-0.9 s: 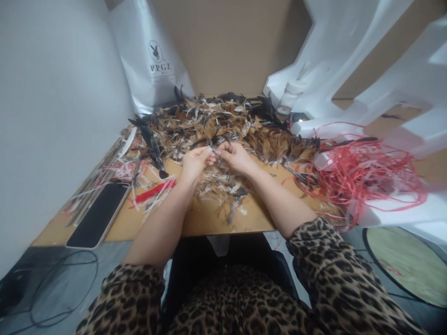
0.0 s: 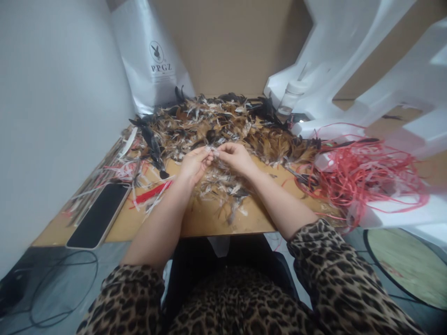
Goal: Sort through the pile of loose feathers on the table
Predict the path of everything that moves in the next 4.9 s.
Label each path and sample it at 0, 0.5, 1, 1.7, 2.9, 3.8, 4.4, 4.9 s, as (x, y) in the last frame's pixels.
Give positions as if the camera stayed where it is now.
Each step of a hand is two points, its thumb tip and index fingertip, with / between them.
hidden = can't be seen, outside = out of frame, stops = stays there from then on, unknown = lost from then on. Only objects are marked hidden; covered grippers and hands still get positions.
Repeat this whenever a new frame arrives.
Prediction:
bunch of brown and black feathers: (212, 147) (215, 158) (219, 153) (218, 151) (222, 151) (218, 153) (216, 155) (216, 158)
left hand: (211, 149)/(211, 151) (222, 168)/(219, 173) (220, 165)/(220, 168) (221, 163)/(221, 164) (221, 156)/(222, 157) (222, 164)/(220, 160) (220, 164)/(217, 163) (220, 165)/(216, 165)
right hand: (215, 153)/(216, 154) (219, 159)/(221, 162) (220, 158)/(225, 163) (222, 158)/(227, 161) (219, 157)/(229, 161) (219, 160)/(220, 151) (222, 154)/(220, 149) (221, 163)/(217, 162)

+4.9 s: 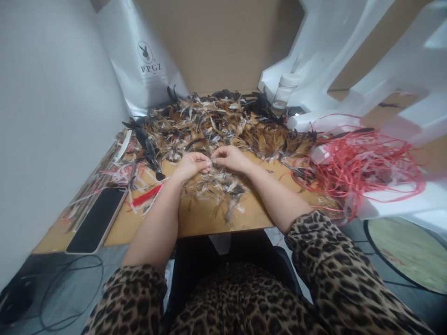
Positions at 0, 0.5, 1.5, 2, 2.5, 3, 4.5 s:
right hand: (216, 161)/(212, 161) (214, 162)/(213, 163) (214, 158)/(209, 156) (215, 162)/(211, 161) (212, 159)/(209, 159) (213, 157)/(212, 158) (222, 152)/(220, 153)

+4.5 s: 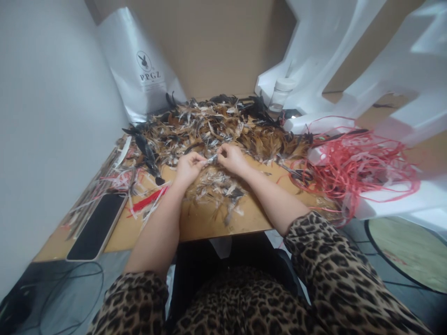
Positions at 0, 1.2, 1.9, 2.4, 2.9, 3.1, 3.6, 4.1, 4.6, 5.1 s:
bunch of brown and black feathers: (212, 157) (209, 153) (208, 154) (209, 151) (207, 150) stops
right hand: (220, 156)/(218, 157) (212, 149)/(212, 152) (211, 152)/(214, 157) (210, 149)/(214, 151) (210, 152)/(214, 155) stops

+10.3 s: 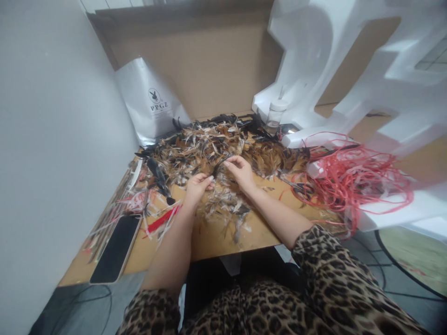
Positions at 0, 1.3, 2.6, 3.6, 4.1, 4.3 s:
dark curved feather: (221, 162) (218, 164) (219, 172) (291, 154) (285, 164) (286, 163)
right hand: (226, 163)/(227, 162) (227, 167)/(225, 164) (217, 174)/(221, 178) (285, 159)/(292, 167) (279, 167)/(282, 174) (280, 167)/(280, 171)

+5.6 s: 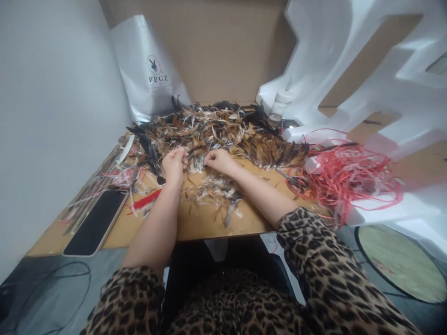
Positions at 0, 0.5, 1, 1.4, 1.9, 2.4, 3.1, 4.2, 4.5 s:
bunch of brown and black feathers: (182, 148) (189, 152) (191, 150) (194, 152) (195, 151) (190, 149) (195, 148) (197, 150) (192, 151)
light brown feather: (203, 158) (191, 161) (203, 150) (204, 150) (204, 150) (203, 151) (200, 148) (200, 151) (202, 152)
left hand: (184, 149)/(185, 151) (185, 149)/(187, 152) (188, 150)/(189, 152) (195, 153)/(195, 154) (197, 152)/(197, 155) (190, 150)/(189, 151) (192, 150)/(194, 151) (199, 154)/(198, 154) (192, 151)/(191, 152)
right hand: (207, 162)/(207, 164) (189, 169)/(195, 168) (205, 155)/(207, 157) (203, 153)/(206, 153) (203, 152)/(206, 152) (206, 157)/(208, 158) (199, 148)/(202, 149) (199, 149)/(201, 151) (205, 157)/(208, 158)

